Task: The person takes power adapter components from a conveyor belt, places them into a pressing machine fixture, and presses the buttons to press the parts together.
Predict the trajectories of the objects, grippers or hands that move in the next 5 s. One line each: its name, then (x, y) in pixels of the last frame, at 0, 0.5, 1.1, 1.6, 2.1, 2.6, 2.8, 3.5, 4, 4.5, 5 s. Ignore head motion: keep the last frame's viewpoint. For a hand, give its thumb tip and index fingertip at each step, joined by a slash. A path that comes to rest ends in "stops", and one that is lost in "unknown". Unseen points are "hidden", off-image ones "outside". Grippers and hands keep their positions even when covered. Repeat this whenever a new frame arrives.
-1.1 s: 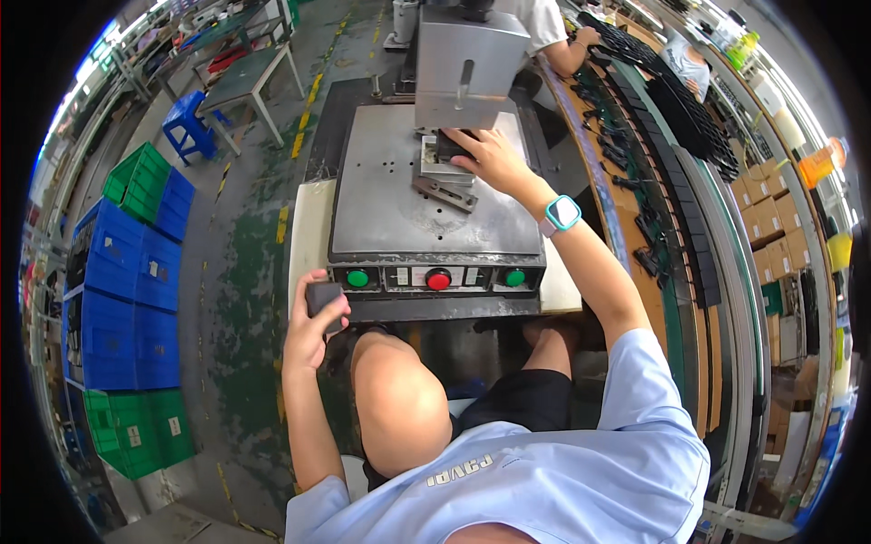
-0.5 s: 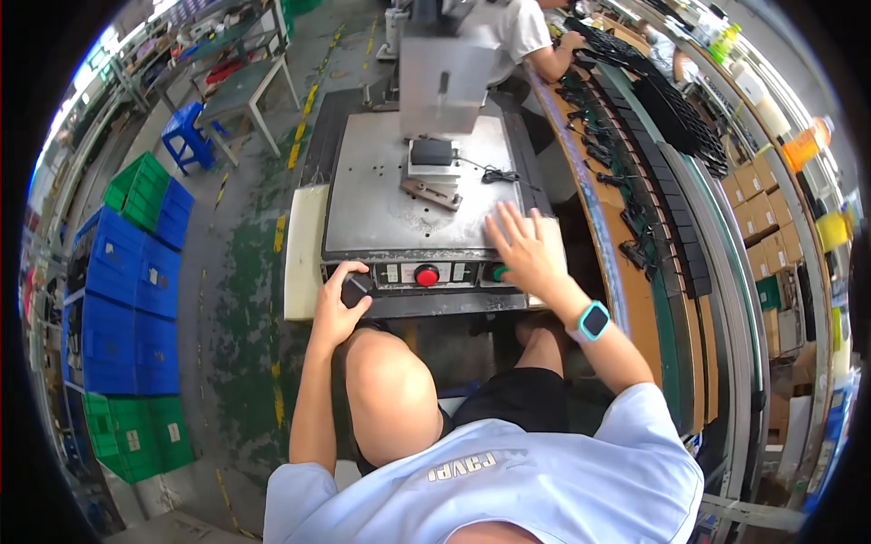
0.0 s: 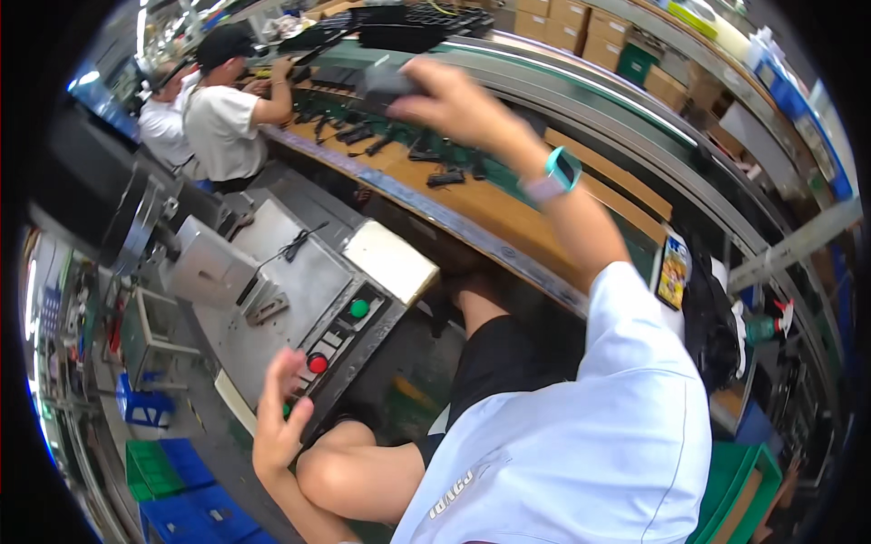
black power adapter with cable: (239, 282) (239, 282) (239, 282) (220, 327) (281, 424) (234, 350) (296, 184) hidden hidden hidden hidden
black power adapter with cable: (532, 125) (532, 131) (638, 51) (298, 206) (245, 284) (247, 277) (247, 277) (247, 277) (247, 277) (212, 355) (290, 419)
black power adapter with cable: (516, 126) (516, 126) (516, 126) (516, 126) (516, 126) (516, 126) (516, 126) (526, 125) (544, 3) (282, 211) (249, 281)
left hand: (307, 398)/(284, 350) (300, 417)/(297, 384) (258, 341)/(253, 336) (226, 332)/(208, 307) (297, 415)/(275, 407) (248, 362)/(215, 326) (243, 391)/(233, 336) (300, 396)/(308, 362) (246, 305)/(223, 300) (209, 374)/(196, 329) (301, 415)/(273, 407)
right hand: (403, 112)/(409, 91) (530, 134)/(561, 106) (615, 57)/(619, 29) (303, 216)/(297, 199) (286, 290)/(249, 272) (269, 374)/(256, 354) (319, 205)/(323, 187) (502, 137)/(532, 110) (523, 27)/outside (291, 225)/(270, 200) (321, 297)/(272, 275)

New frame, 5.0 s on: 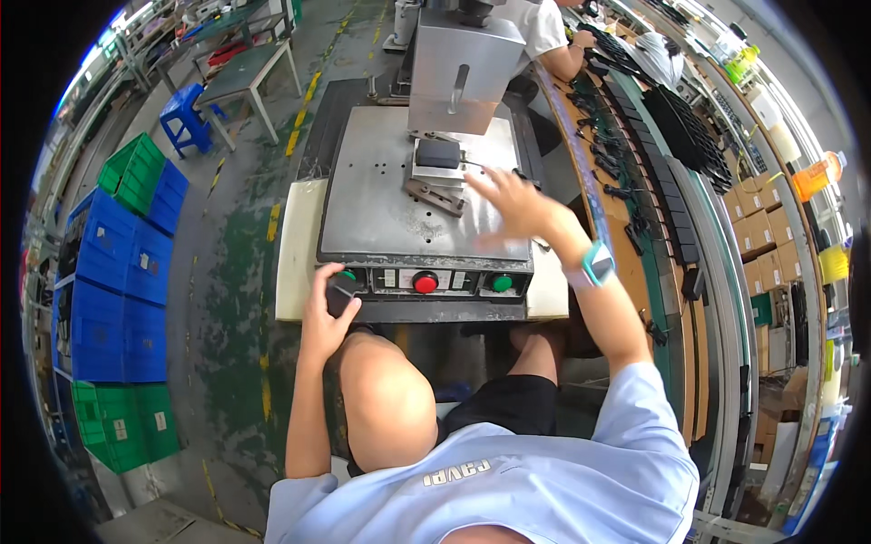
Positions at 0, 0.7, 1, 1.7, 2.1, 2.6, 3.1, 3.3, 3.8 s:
black power adapter with cable: (339, 294) (682, 191) (753, 352) hidden hidden hidden hidden hidden hidden
black power adapter with cable: (437, 154) (437, 154) (437, 154) (437, 154) (409, 156) (325, 284) (456, 219) (594, 162) (738, 377)
black power adapter with cable: (693, 283) (693, 283) (693, 283) (763, 255) (567, 160) (438, 153) (454, 157) stops
left hand: (351, 300)/(335, 269) (439, 296)/(446, 230) (411, 337)/(429, 301) (384, 191)/(378, 175) (400, 166)/(394, 118) (338, 289)/(324, 260) (449, 228)/(444, 174) (464, 254)/(467, 192) (389, 345)/(405, 309)
right hand: (475, 236)/(460, 174) (669, 213)/(683, 197) (742, 338)/(748, 345) (743, 252)/(764, 232) (564, 178)/(574, 140) (454, 184)/(438, 143) (433, 273)/(433, 214) (584, 195)/(583, 188) (740, 367)/(744, 369)

